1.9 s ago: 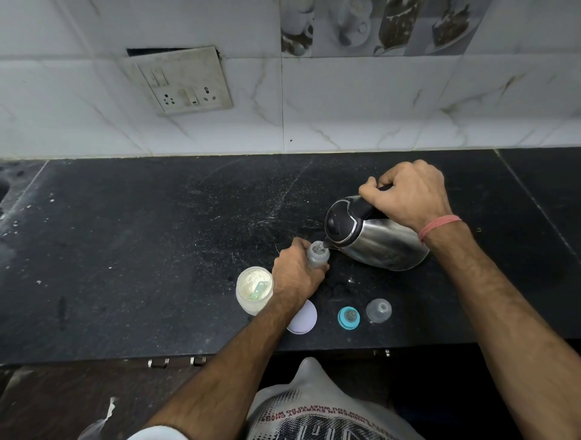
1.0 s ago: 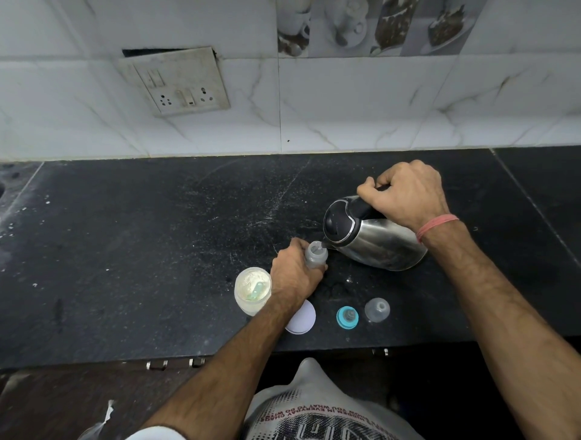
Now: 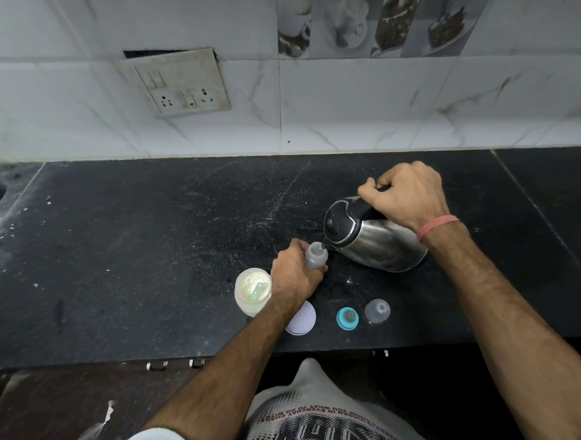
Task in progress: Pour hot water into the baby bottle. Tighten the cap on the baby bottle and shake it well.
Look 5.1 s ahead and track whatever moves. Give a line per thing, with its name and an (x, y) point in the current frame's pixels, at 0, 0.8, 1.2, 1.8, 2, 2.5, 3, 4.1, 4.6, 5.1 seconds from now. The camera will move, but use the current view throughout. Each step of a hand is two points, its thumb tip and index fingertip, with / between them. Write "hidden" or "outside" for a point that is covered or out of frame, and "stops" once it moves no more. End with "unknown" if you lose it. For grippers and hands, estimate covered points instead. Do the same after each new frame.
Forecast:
translucent baby bottle: (315, 257) (315, 257) (315, 257) (315, 257) (315, 256) (318, 260) (327, 277) (328, 290) stops
teal nipple ring: (348, 318) (348, 318) (348, 318) (348, 318) (348, 318) (348, 318) (348, 318) (337, 278) (333, 280) (333, 281)
left hand: (326, 265)/(308, 251) (327, 264)/(308, 251) (327, 264)/(308, 251) (327, 265)/(308, 251) (327, 264)/(309, 251) (329, 268)/(313, 255) (340, 287)/(322, 270) (344, 298)/(325, 281) (337, 296)/(324, 279) (335, 294)/(323, 279)
right hand: (370, 178)/(386, 204) (370, 180)/(386, 203) (375, 182)/(397, 208) (405, 180)/(420, 207) (406, 185)/(417, 214) (417, 188)/(410, 213) (390, 248)/(393, 240) (345, 278)/(347, 273) (326, 296)/(333, 274) (316, 292)/(345, 283)

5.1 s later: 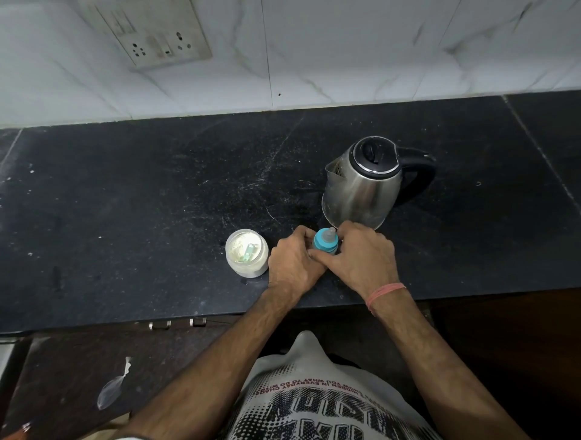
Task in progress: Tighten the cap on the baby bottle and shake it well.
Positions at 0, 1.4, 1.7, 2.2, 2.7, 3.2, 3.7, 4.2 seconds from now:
right hand: (307, 250)/(338, 241) (309, 252)/(340, 242) (330, 254)/(317, 223) (331, 256)/(336, 233) (318, 249)/(320, 229) (312, 247)/(341, 236) (310, 242)/(344, 249) (312, 234)/(344, 251)

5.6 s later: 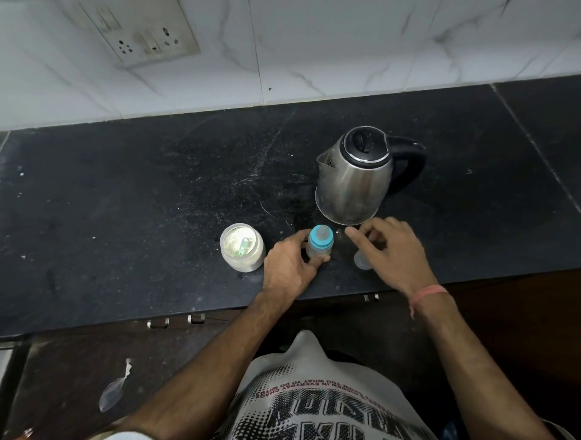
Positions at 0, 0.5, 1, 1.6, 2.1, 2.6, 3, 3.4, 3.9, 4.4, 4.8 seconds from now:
translucent baby bottle: (317, 250) (317, 251) (314, 251) (316, 250) (320, 247) (333, 264) (330, 258) (332, 269) (333, 266) (339, 250) (340, 253)
teal nipple ring: (320, 236) (321, 236) (320, 239) (319, 239) (325, 234) (343, 248) (353, 235) (353, 240) (357, 240) (368, 228) (368, 228)
clear dome bottle cap: (362, 259) (360, 239) (320, 234) (319, 234) (327, 225) (348, 239) (363, 223) (361, 227) (368, 228) (381, 220) (380, 218)
round lavender jar lid: hidden hidden hidden (302, 262) (288, 259) (289, 247) stops
left hand: (327, 255)/(312, 226) (327, 255)/(312, 226) (318, 249)/(312, 229) (306, 256)/(306, 228) (301, 274)/(298, 252) (308, 275)/(302, 251) (304, 284)/(289, 273) (309, 286)/(289, 288) (310, 284)/(288, 288) (328, 301)/(288, 287) (328, 299)/(288, 288)
right hand: (348, 232)/(362, 240) (349, 250)/(363, 218) (317, 246)/(313, 219) (309, 257)/(317, 218) (310, 254)/(324, 209) (321, 269)/(347, 220) (329, 248)/(365, 208) (332, 254)/(366, 206) (332, 258)/(367, 209) (338, 247)/(370, 202) (342, 250)/(369, 204)

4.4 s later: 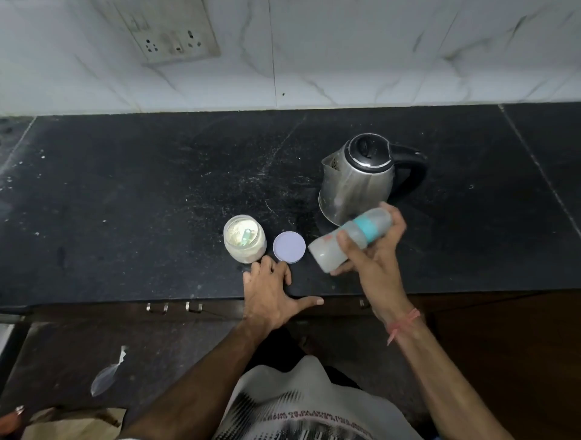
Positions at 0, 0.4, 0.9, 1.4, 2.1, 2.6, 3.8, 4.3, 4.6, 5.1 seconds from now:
translucent baby bottle: (336, 248) (337, 250) (330, 248) (317, 276) (329, 270) (370, 216) (349, 245) (342, 262) (343, 254) (330, 267)
teal nipple ring: (365, 229) (365, 228) (356, 222) (331, 245) (340, 239) (408, 195) (376, 218) (361, 229) (369, 229) (355, 242)
clear dome bottle cap: (378, 220) (377, 219) (366, 212) (337, 230) (345, 224) (422, 188) (388, 206) (370, 214) (384, 217) (367, 231)
right hand: (335, 244)/(369, 204) (339, 247)/(368, 206) (333, 237)/(363, 197) (318, 255)/(341, 209) (328, 248)/(349, 204) (381, 202)/(414, 172) (357, 223)/(385, 190) (352, 231)/(379, 194) (352, 238)/(380, 205) (339, 246)/(366, 216)

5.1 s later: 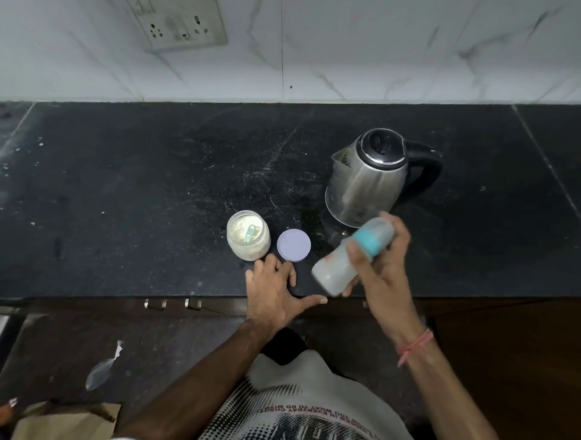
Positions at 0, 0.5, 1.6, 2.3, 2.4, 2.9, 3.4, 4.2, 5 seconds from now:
translucent baby bottle: (340, 267) (332, 284) (338, 281) (334, 283) (344, 259) (357, 250) (350, 262) (340, 265) (340, 270)
teal nipple ring: (367, 241) (354, 259) (358, 250) (349, 251) (373, 238) (392, 238) (381, 243) (368, 245) (362, 243)
clear dome bottle cap: (379, 230) (365, 246) (368, 236) (358, 236) (388, 227) (407, 233) (394, 235) (380, 238) (372, 231)
right hand: (350, 245)/(379, 214) (341, 258)/(369, 230) (350, 253)/(373, 216) (340, 252)/(363, 216) (356, 242)/(384, 214) (369, 238)/(396, 219) (363, 244)/(389, 220) (349, 251)/(370, 227) (348, 246)/(366, 218)

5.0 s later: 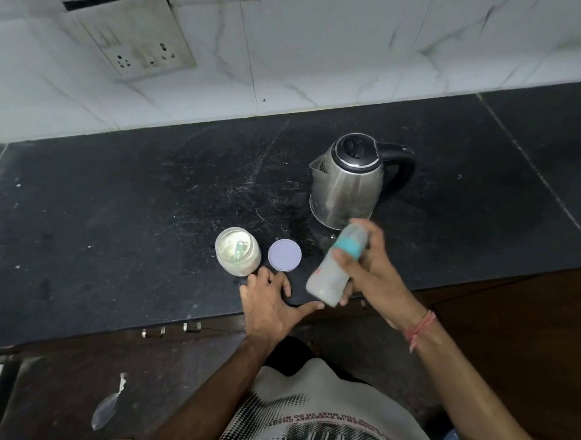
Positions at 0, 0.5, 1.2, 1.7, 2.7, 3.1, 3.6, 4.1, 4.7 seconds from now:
translucent baby bottle: (330, 277) (332, 274) (324, 283) (330, 276) (332, 255) (332, 260) (328, 290) (334, 282) (324, 290)
teal nipple ring: (348, 248) (346, 243) (336, 251) (337, 244) (353, 228) (354, 233) (338, 261) (349, 254) (336, 262)
clear dome bottle cap: (356, 235) (352, 230) (342, 238) (341, 228) (361, 218) (363, 223) (344, 247) (355, 245) (342, 250)
right hand: (335, 253)/(350, 222) (337, 247)/(352, 213) (328, 253)/(343, 220) (329, 246)/(343, 208) (337, 234)/(348, 207) (340, 242)/(351, 212) (336, 260)/(346, 230) (340, 256)/(349, 237) (329, 262)/(337, 238)

